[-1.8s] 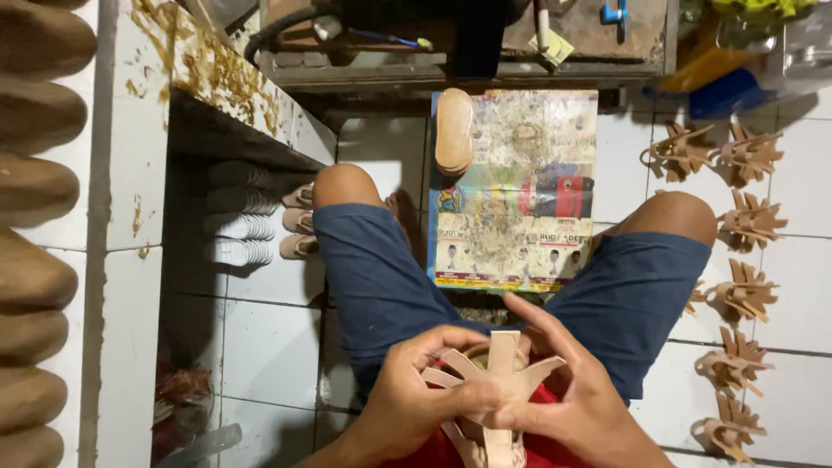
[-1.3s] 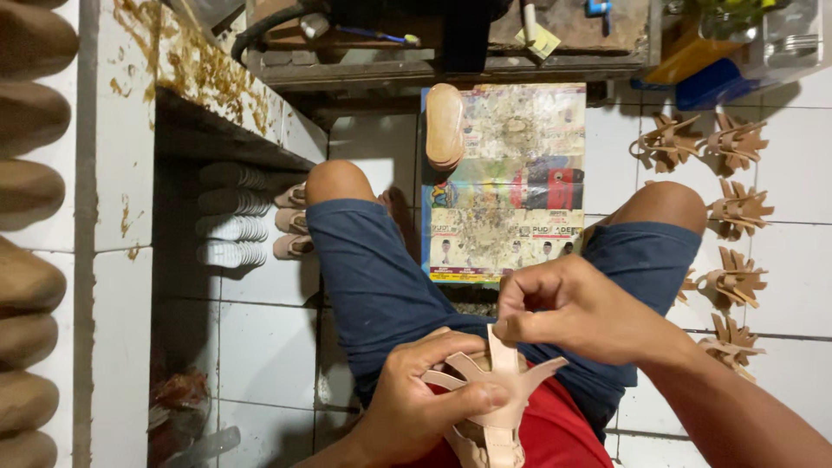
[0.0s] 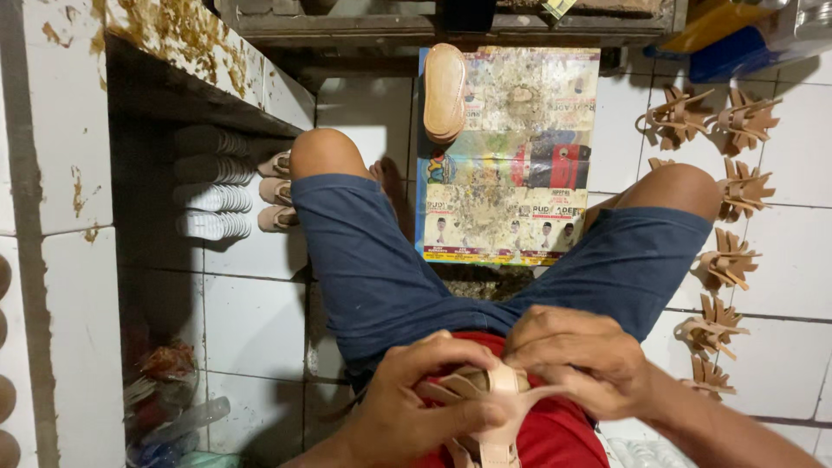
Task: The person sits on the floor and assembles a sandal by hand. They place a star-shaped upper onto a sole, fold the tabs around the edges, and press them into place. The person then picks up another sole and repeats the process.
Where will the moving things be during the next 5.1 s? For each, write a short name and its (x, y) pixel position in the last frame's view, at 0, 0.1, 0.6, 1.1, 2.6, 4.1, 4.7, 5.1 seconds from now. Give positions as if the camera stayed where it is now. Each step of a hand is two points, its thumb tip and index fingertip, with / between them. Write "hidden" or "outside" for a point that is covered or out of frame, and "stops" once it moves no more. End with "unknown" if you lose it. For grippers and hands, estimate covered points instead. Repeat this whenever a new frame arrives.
small tan strapped sandal on a shoe last: (491, 416) (491, 414) (498, 453) (475, 408) (474, 396) (512, 408) (512, 414) (493, 416)
left hand: (496, 419)/(490, 368) (496, 428)/(488, 367) outside/(477, 426) (465, 414)/(470, 352) (462, 391)/(468, 345) (482, 405)/(474, 386) (487, 375)/(517, 308) (477, 380)/(479, 378)
right hand: (535, 378)/(517, 360) (541, 388)/(520, 370) (529, 462)/(516, 431) (565, 359)/(497, 341) (525, 369)/(514, 344) (543, 407)/(534, 352) (545, 419)/(554, 299) (521, 421)/(543, 280)

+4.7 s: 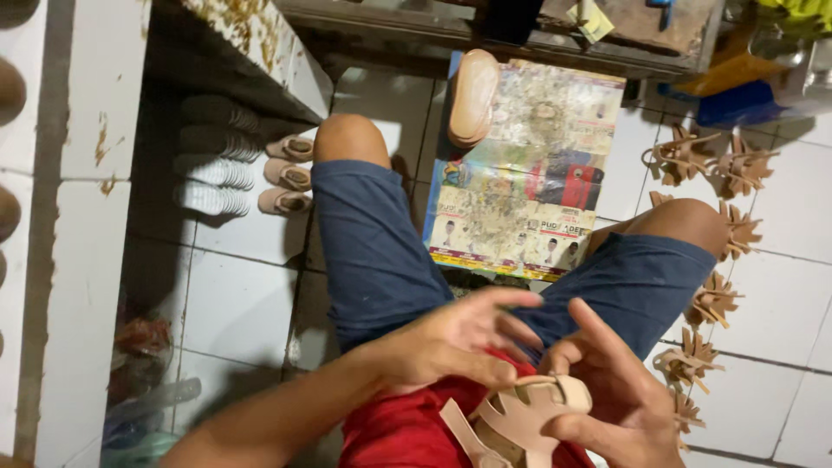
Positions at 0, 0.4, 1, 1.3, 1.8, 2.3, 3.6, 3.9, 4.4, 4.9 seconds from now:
small tan strapped sandal on a shoe last: (523, 423) (508, 422) (513, 409) (503, 307) (525, 261) (512, 280) (514, 277) (513, 253) (538, 214) (556, 194)
left hand: (504, 380)/(536, 318) (500, 383)/(499, 383) (509, 360)/(534, 342) (496, 304)/(507, 278) (511, 252)/(517, 242) (488, 282)/(490, 248) (513, 270)/(512, 247) (499, 252)/(508, 236) (548, 265)/(522, 221) (535, 237)/(517, 215)
right hand: (555, 431)/(572, 314) (531, 430)/(565, 293) (528, 413)/(566, 283) (519, 361)/(561, 274) (540, 307)/(581, 268) (519, 334)/(574, 300) (549, 305)/(536, 278) (524, 315)/(568, 265) (578, 256)/(583, 230) (568, 243)/(567, 230)

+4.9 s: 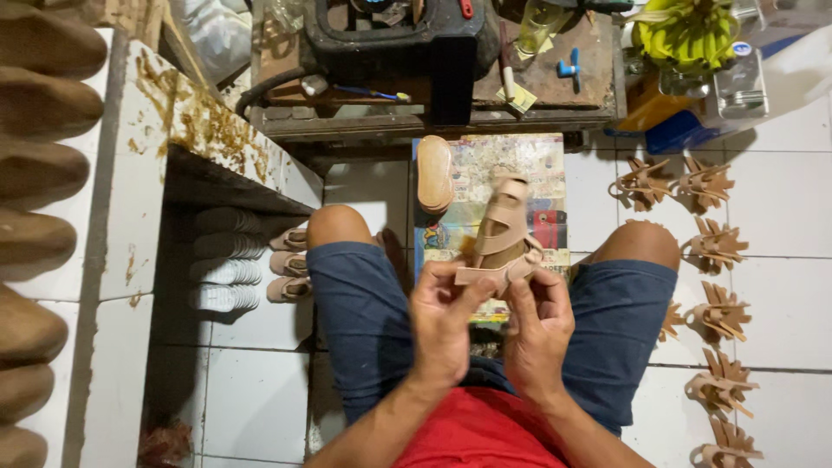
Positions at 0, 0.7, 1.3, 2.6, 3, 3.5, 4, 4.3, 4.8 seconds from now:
small tan strapped sandal on a shoe last: (501, 244) (388, 283) (392, 283) (400, 293) (405, 313) (416, 314) (427, 306) (445, 289) (448, 261)
left hand: (488, 284)/(471, 268) (387, 288)/(382, 279) (388, 285)/(384, 278) (394, 317)/(386, 287) (399, 335)/(388, 306) (401, 341)/(385, 331) (404, 345)/(390, 334) (405, 316)/(402, 322) (400, 300)/(445, 286)
right hand: (521, 283)/(521, 272) (391, 268)/(399, 267) (392, 271)/(395, 265) (396, 305)/(397, 249) (406, 335)/(402, 284) (403, 301)/(399, 290) (421, 253)/(407, 230) (456, 273)/(430, 246) (439, 221)/(430, 236)

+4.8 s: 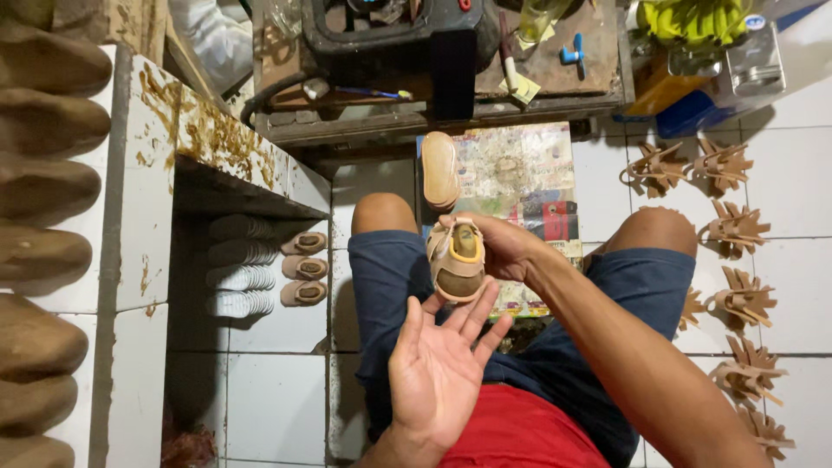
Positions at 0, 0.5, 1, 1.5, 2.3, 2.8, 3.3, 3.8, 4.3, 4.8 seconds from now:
small tan strapped sandal on a shoe last: (456, 257) (477, 276) (481, 288) (432, 270) (452, 372) (464, 371) (459, 368) (443, 345) (454, 357) (446, 346)
left hand: (409, 298)/(453, 282) (428, 308)/(478, 302) (438, 309)/(456, 314) (418, 311)/(393, 303) (432, 414)/(401, 396) (434, 412)/(402, 390) (426, 413)/(395, 383) (424, 380)/(406, 360) (422, 394)/(394, 369) (426, 381)/(403, 361)
right hand: (446, 218)/(437, 233) (471, 244)/(473, 249) (476, 278)/(473, 238) (557, 249)/(551, 255) (433, 358)/(416, 323) (463, 319)/(453, 297) (514, 247)/(522, 285) (423, 340)/(412, 310) (441, 313)/(429, 320) (429, 326)/(425, 319)

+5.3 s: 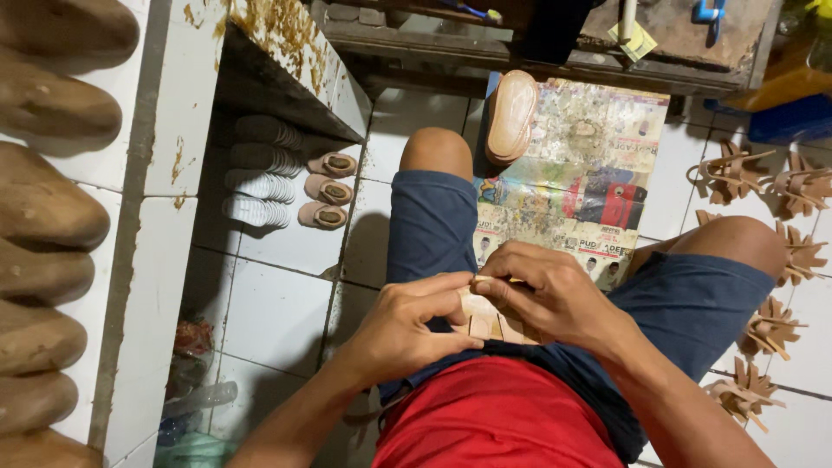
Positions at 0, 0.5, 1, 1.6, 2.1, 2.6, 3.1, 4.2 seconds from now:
small tan strapped sandal on a shoe last: (491, 316) (535, 287) (510, 225) (531, 234) (518, 260) (509, 237) (455, 236) (448, 244)
left hand: (471, 344)/(450, 324) (486, 311)/(465, 300) (461, 264)/(518, 256) (469, 268)/(530, 269) (471, 270)/(516, 270) (479, 283)/(458, 272) (444, 261)/(423, 252) (436, 268)/(424, 253)
right hand: (482, 290)/(488, 282) (558, 235)/(522, 214) (502, 165)/(488, 182) (522, 181)/(523, 201) (507, 220)/(551, 193) (551, 252)/(559, 174) (454, 227)/(443, 209) (473, 249)/(444, 228)

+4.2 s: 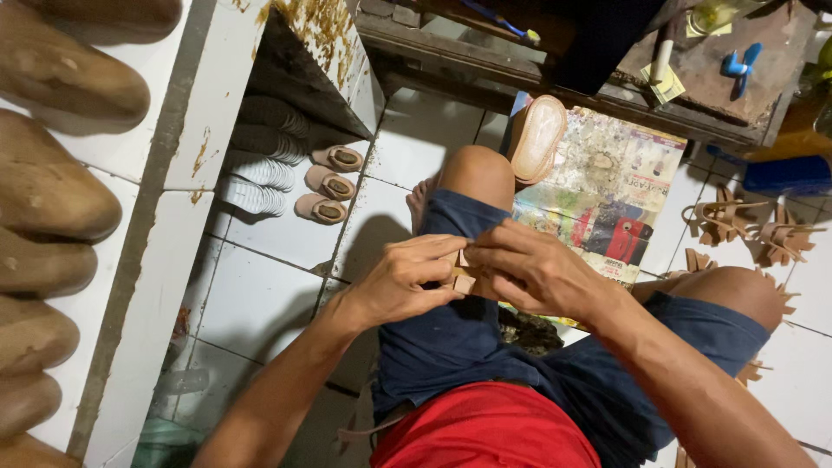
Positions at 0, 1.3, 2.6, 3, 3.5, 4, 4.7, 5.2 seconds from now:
small tan strapped sandal on a shoe last: (471, 270) (476, 275) (558, 249) (567, 264) (545, 271) (536, 322) (539, 385) (536, 394)
left hand: (455, 293)/(445, 277) (466, 304)/(476, 265) (531, 302)/(544, 214) (554, 309)/(555, 219) (542, 312)/(537, 231) (526, 325)/(529, 282) (541, 359)/(534, 360) (558, 385)/(546, 368)
right hand: (495, 278)/(469, 254) (469, 297)/(467, 232) (527, 322)/(578, 236) (533, 329)/(581, 246) (550, 304)/(543, 254) (568, 326)/(541, 288) (563, 377)/(549, 335) (552, 382)/(547, 363)

